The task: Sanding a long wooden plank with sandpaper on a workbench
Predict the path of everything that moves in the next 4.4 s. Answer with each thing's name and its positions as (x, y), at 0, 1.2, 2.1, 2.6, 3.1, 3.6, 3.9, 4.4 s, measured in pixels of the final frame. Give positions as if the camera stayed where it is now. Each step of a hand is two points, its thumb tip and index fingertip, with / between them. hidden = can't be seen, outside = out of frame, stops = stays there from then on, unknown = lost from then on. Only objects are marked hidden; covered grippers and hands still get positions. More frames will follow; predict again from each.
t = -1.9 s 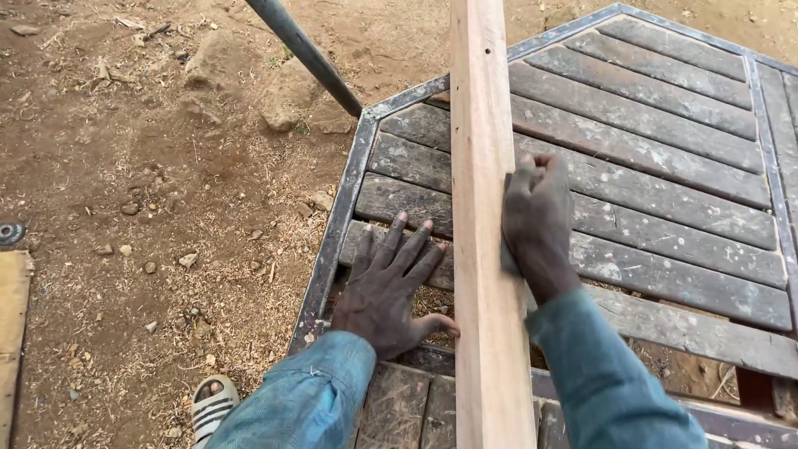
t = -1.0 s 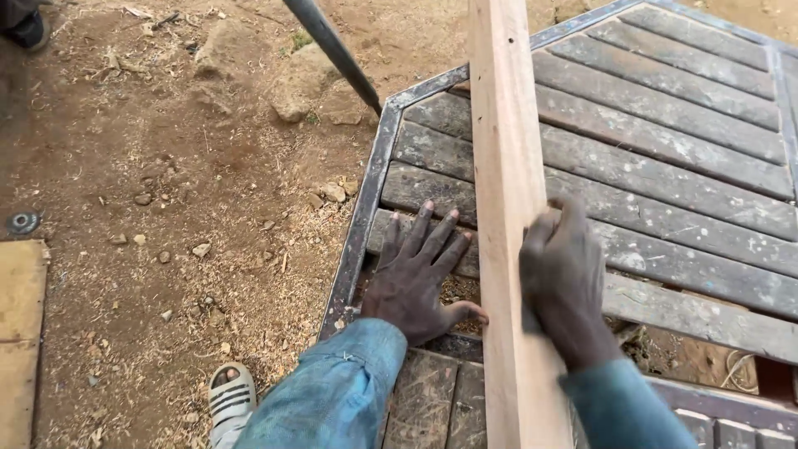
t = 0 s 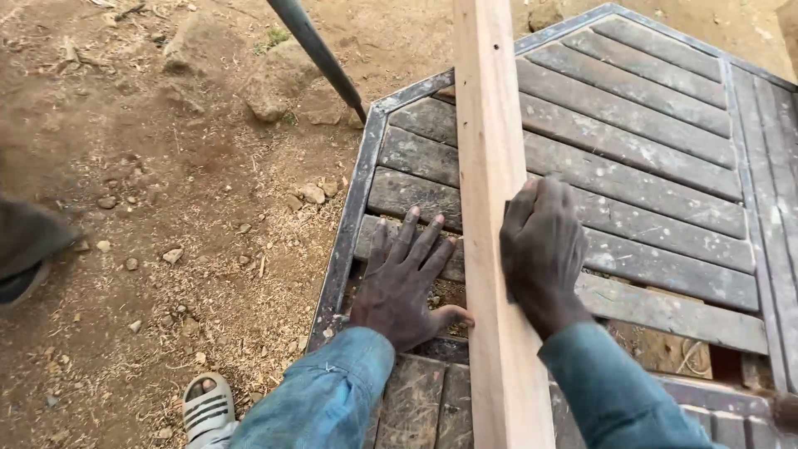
dark sandpaper sheet: (509, 256) (495, 308) (494, 250) (503, 239) (507, 232) (521, 281) (533, 418) (529, 434)
right hand: (527, 185)/(527, 202) (473, 211)/(490, 245) (485, 166)/(500, 201) (503, 144)/(510, 179) (514, 148)/(522, 186) (535, 209)/(542, 249) (557, 337)/(557, 377) (547, 353)/(549, 394)

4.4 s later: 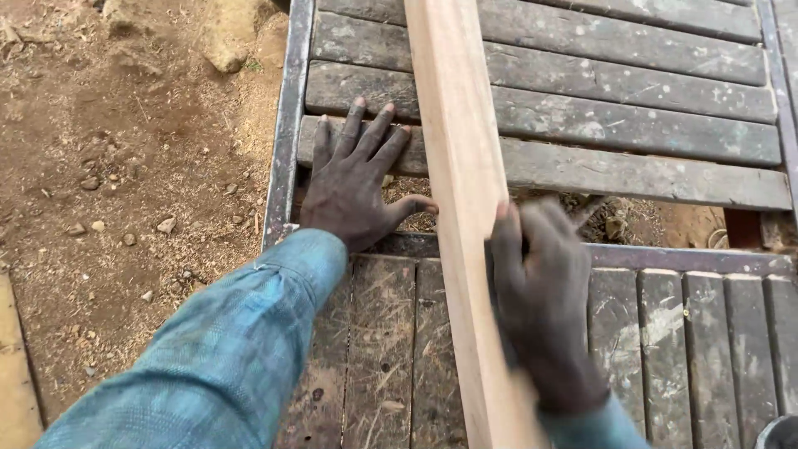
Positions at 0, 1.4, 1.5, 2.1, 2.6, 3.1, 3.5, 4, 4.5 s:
dark sandpaper sheet: (497, 306) (506, 400) (506, 407) (505, 387) (520, 429) (502, 372) (497, 318) (480, 190) (471, 116)
right hand: (509, 218)/(518, 264) (516, 335)/(517, 374) (511, 315)/(525, 362) (517, 320)/(529, 346) (539, 379)/(542, 406) (517, 284)/(526, 331) (504, 222)/(517, 268) (492, 90)/(497, 138) (479, 20)/(490, 68)

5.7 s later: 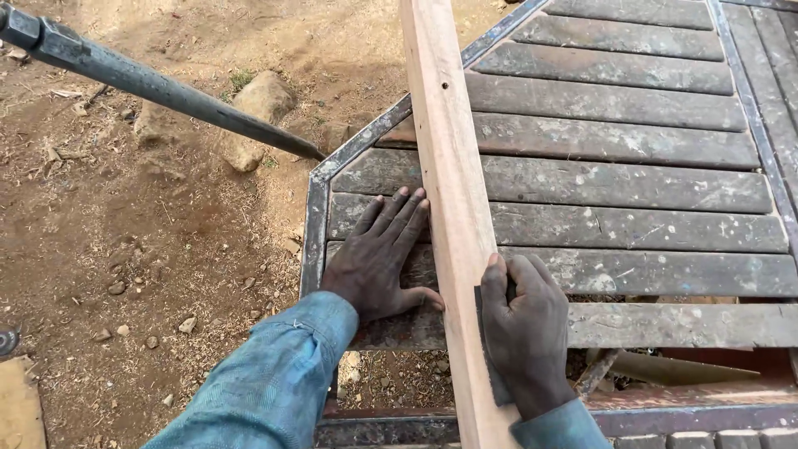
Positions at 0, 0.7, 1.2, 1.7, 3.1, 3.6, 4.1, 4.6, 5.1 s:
dark sandpaper sheet: (487, 347) (474, 231) (466, 198) (465, 256) (455, 163) (457, 227) (439, 215) hidden hidden
right hand: (496, 260)/(504, 300) (481, 147)/(485, 186) (469, 118)/(477, 152) (470, 176)/(482, 201) (462, 86)/(461, 94) (471, 150)/(474, 152) (425, 140)/(448, 172) (403, 312)/(416, 295) (419, 281)/(423, 281)

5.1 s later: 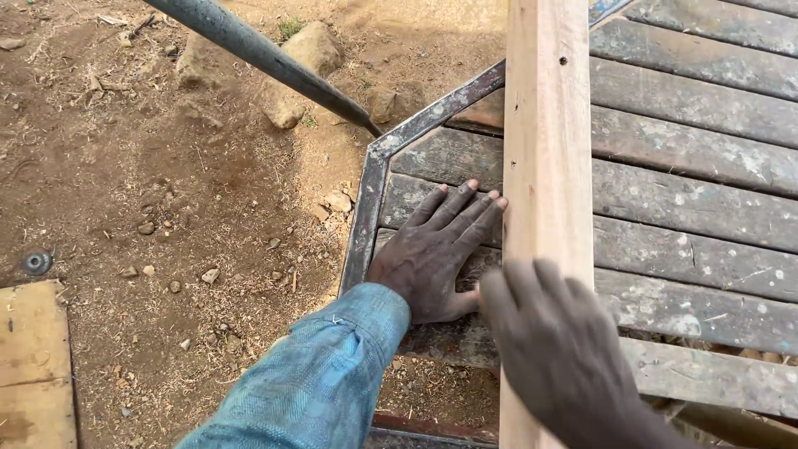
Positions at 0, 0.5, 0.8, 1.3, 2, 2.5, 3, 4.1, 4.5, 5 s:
dark sandpaper sheet: hidden hidden hidden hidden hidden (563, 211) (564, 241) hidden hidden hidden
left hand: (500, 306)/(500, 207) (478, 283)/(504, 208) (485, 288)/(503, 212) (493, 287)/(510, 210) (492, 289)/(502, 217) (506, 296)/(517, 215) (508, 296)/(518, 212) (509, 295)/(511, 216) (508, 293)/(507, 218) (479, 289)/(508, 219)
right hand: (489, 294)/(492, 294) (480, 305)/(471, 302) (487, 277)/(484, 279) (449, 392)/(466, 383) (468, 246)/(486, 268) (505, 134)/(520, 140) (499, 150)/(518, 160) (468, 210)/(491, 212) (467, 225)/(484, 228) (470, 290)/(496, 302)

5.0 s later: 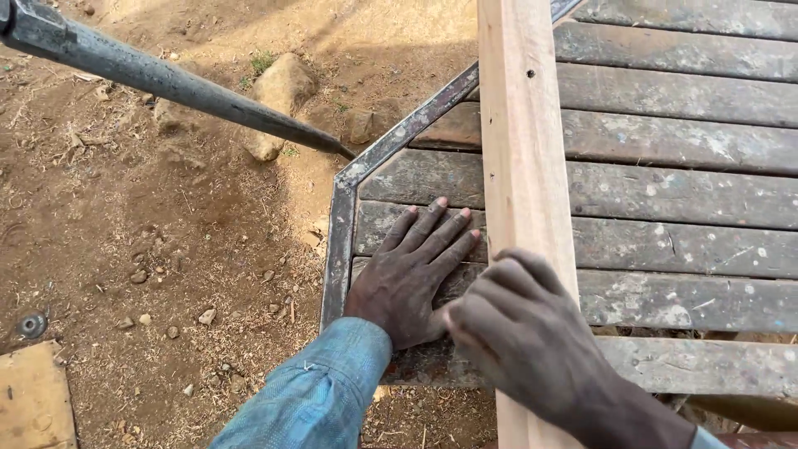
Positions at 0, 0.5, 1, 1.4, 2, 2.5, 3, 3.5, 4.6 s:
dark sandpaper sheet: hidden (520, 275) (508, 197) (507, 289) (494, 300) hidden hidden hidden (523, 203)
left hand: (458, 303)/(477, 231) (482, 307)/(481, 228) (484, 306)/(479, 224) (493, 319)/(479, 216) (492, 324)/(480, 219) (492, 316)/(479, 217) stops
right hand: (440, 310)/(467, 318) (510, 167)/(517, 169) (512, 89)/(503, 85) (525, 222)/(521, 211) (510, 230)/(499, 217) (487, 228)/(513, 277) (496, 303)/(513, 354) (468, 152)/(487, 204) (490, 81)/(516, 136)

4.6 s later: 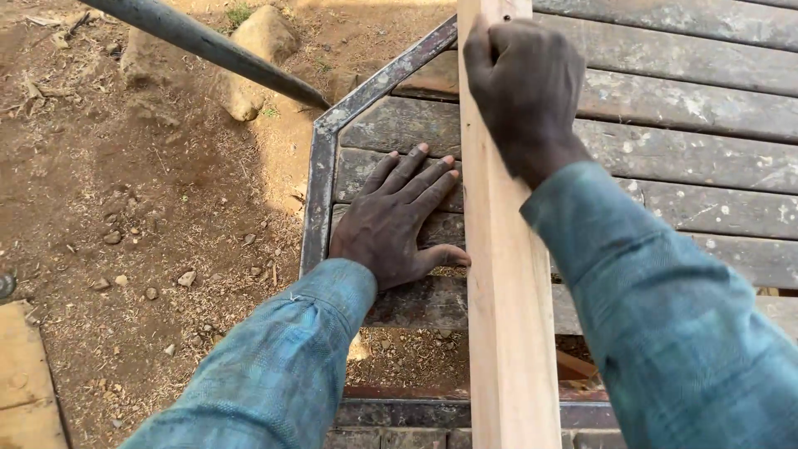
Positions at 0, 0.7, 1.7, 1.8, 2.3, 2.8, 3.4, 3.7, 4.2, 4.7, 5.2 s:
dark sandpaper sheet: (505, 156) hidden hidden (520, 123) hidden hidden (528, 380) (508, 384) (525, 424) (427, 160) (433, 100)
left hand: (469, 262)/(456, 172) (467, 261)/(454, 170) (468, 259)/(455, 172) (468, 259)/(455, 173) (468, 257)/(457, 172) (469, 258)/(458, 170) (493, 301)/(532, 250) (491, 240)/(535, 181) (550, 205)/(549, 138) (468, 146)/(459, 169) (492, 79)/(503, 92)
right hand: (477, 27)/(501, 87) (473, 237)/(502, 285) (503, 77)/(522, 136) (500, 3)/(518, 63) (528, 350)/(535, 391) (519, 359)/(530, 404) (537, 363)/(533, 338) (523, 359)/(528, 334) (620, 412)/(613, 385) outside (455, 236)/(530, 253)

